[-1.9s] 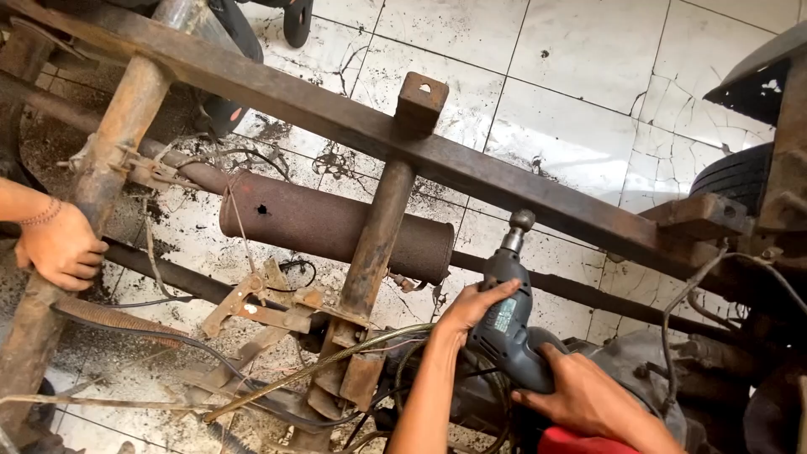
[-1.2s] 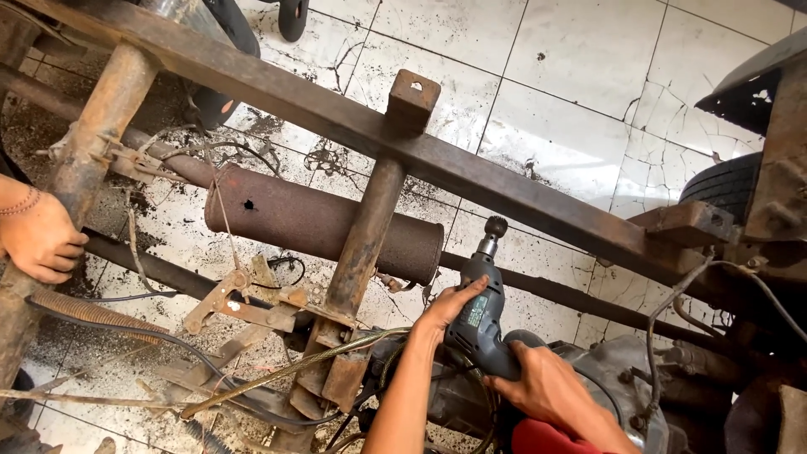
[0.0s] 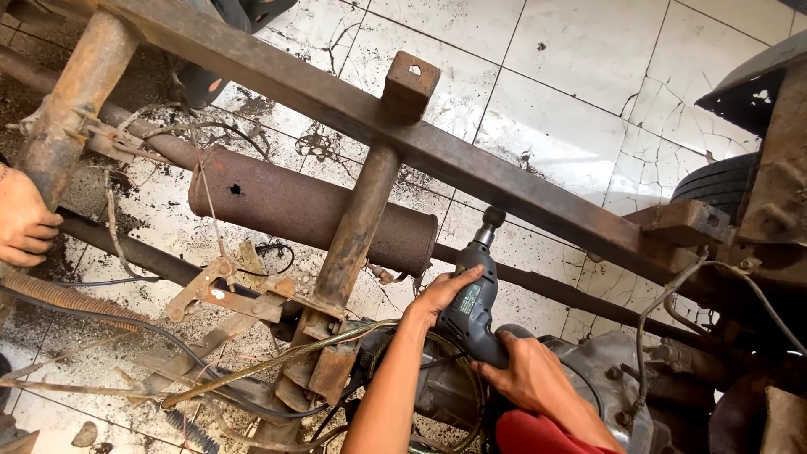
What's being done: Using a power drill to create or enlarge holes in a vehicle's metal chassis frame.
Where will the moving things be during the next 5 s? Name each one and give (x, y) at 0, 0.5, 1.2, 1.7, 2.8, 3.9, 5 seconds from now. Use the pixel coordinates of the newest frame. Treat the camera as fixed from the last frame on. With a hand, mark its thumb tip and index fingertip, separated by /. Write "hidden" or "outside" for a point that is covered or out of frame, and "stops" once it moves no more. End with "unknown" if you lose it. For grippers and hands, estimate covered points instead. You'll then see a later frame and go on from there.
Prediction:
dark grey Bosch power drill with wire brush attachment: (472, 300) (472, 300) (475, 302) (480, 306) (498, 311) (504, 310) (478, 301)
left hand: (479, 272)/(477, 288) (481, 273)/(478, 290) (485, 273)/(483, 291) (490, 280)/(485, 300) (500, 277)/(500, 305) (509, 277)/(504, 308) (474, 264)/(484, 293)
right hand: (480, 369)/(494, 349) (479, 368)/(494, 350) (480, 368)/(499, 350) (484, 373)/(502, 354) (498, 377)/(518, 363) (505, 378)/(526, 366) (491, 372)/(506, 333)

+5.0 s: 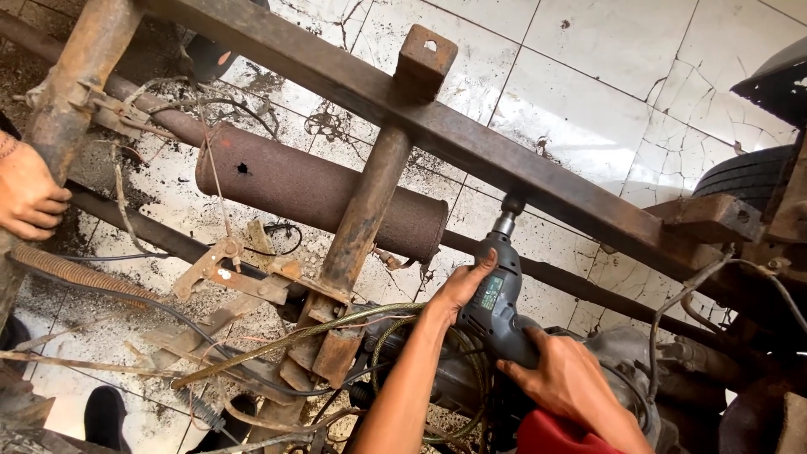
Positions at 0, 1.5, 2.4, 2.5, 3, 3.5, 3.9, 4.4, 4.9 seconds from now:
dark grey Bosch power drill with wire brush attachment: (492, 295) (437, 261) (489, 263) (484, 267) (479, 277) (491, 275) (488, 284) (510, 274) (433, 250)
left hand: (489, 257)/(497, 287) (416, 215)/(442, 240) (483, 219)/(492, 246) (478, 228)/(486, 254) (474, 237)/(483, 262) (485, 233)/(498, 260) (478, 244)/(488, 274) (499, 231)/(506, 259) (400, 225)/(415, 223)
right hand: (503, 367)/(519, 328) (462, 333)/(470, 301) (506, 344)/(528, 307) (504, 355)/(522, 313) (500, 364)/(513, 321) (516, 367)/(531, 324) (508, 371)/(521, 331) (543, 356)/(560, 309) (492, 311)/(484, 248)

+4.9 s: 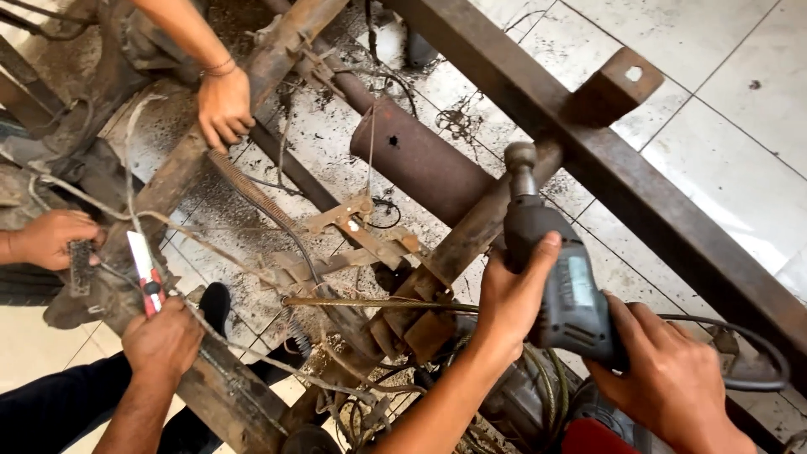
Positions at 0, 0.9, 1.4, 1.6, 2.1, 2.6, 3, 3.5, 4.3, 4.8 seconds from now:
dark grey Bosch power drill with wire brush attachment: (561, 277) (538, 286) (610, 259) (612, 260) (606, 268) (558, 282) (548, 285) (535, 283) (509, 275) (493, 279)
left hand: (552, 242)/(552, 246) (387, 223)/(370, 214) (425, 257)/(414, 229) (421, 233)/(430, 223) (410, 240)/(428, 212) (413, 244)/(392, 229) (396, 235)/(390, 202) (401, 231)/(395, 212) (495, 333)/(489, 324) (545, 441)/(533, 409)
right hand: (599, 359)/(612, 294) (572, 361)/(579, 365) (634, 351)/(628, 347) (634, 349)/(630, 348) (626, 352)/(628, 357) (591, 366)/(594, 368) (584, 369)/(588, 369) (577, 366)/(581, 367) (545, 349)/(552, 366) (539, 361)/(542, 350)

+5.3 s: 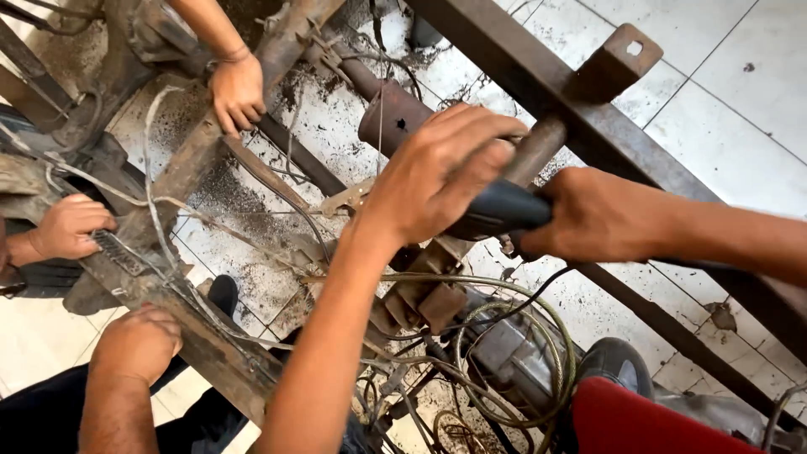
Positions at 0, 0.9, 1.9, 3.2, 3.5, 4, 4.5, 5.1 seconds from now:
dark grey Bosch power drill with wire brush attachment: (485, 208) (478, 187) (480, 190) (483, 194) (485, 193) (496, 183) (490, 168) (464, 168)
left hand: (502, 158)/(525, 142) (460, 156)/(482, 143) (464, 130)/(471, 156) (473, 140)/(478, 159) (479, 137)/(482, 157) (497, 133)/(491, 151) (491, 114)/(484, 134) (448, 116)/(449, 134)
right hand: (528, 242)/(549, 243) (506, 223)/(538, 240) (500, 228)/(537, 244) (502, 233)/(536, 245) (505, 236)/(538, 253) (511, 226)/(537, 241) (507, 209)/(536, 223) (490, 206)/(512, 205)

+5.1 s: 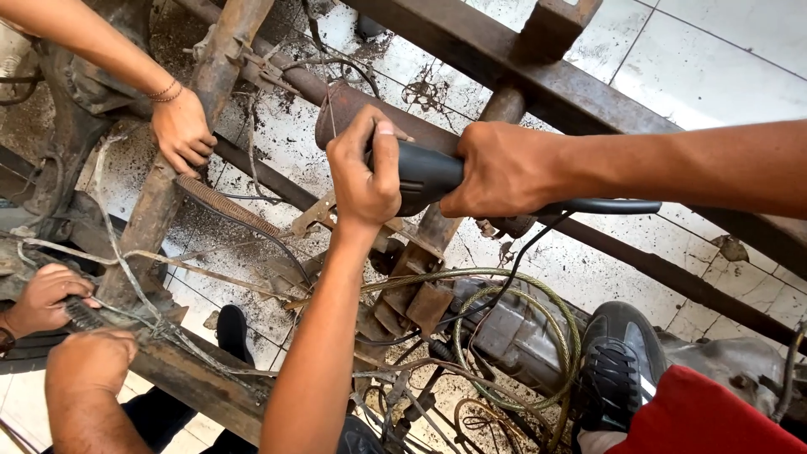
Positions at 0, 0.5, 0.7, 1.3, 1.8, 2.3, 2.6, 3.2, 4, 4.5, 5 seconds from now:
dark grey Bosch power drill with wire brush attachment: (416, 173) (408, 173) (410, 176) (411, 177) (410, 176) (411, 177) (418, 169) (524, 207) (511, 236) (534, 242) (500, 239)
left hand: (385, 123)/(395, 138) (374, 127)/(386, 141) (377, 130)/(389, 143) (379, 133)/(389, 143) (378, 136)/(388, 144) (382, 138)/(390, 145) (391, 130)/(399, 138) (497, 172)/(497, 180) (513, 213)/(520, 231) (543, 224)/(549, 236) (508, 220)/(516, 237)
right hand: (451, 208)/(477, 202) (447, 208)/(476, 204) (448, 207)/(478, 203) (447, 211)/(481, 207) (448, 213)/(481, 211) (447, 211)/(476, 209) (454, 207)/(483, 197) (582, 263)/(605, 238) (611, 295)/(627, 277) (643, 309)/(653, 287) (597, 305)/(612, 297)

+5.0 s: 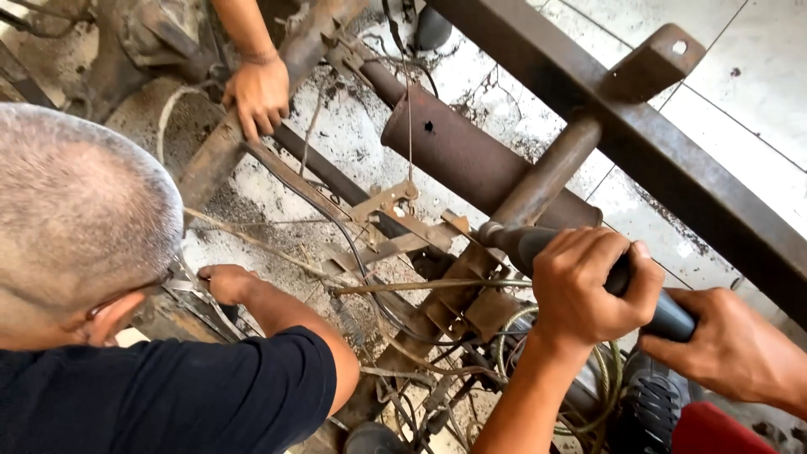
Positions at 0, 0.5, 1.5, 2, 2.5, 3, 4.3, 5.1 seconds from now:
dark grey Bosch power drill with wire brush attachment: (580, 267) (571, 258) (644, 299) outside outside outside outside outside
left hand: (639, 244)/(630, 264) (624, 238)/(617, 253) (626, 258)/(595, 226) (479, 283)/(474, 251) (459, 266)/(464, 254) (453, 245)/(453, 246) (441, 233)/(442, 230) (446, 223)/(452, 214)
right hand: (650, 346)/(661, 342) (627, 334)/(639, 333) (639, 363)/(679, 311) outside outside outside outside outside

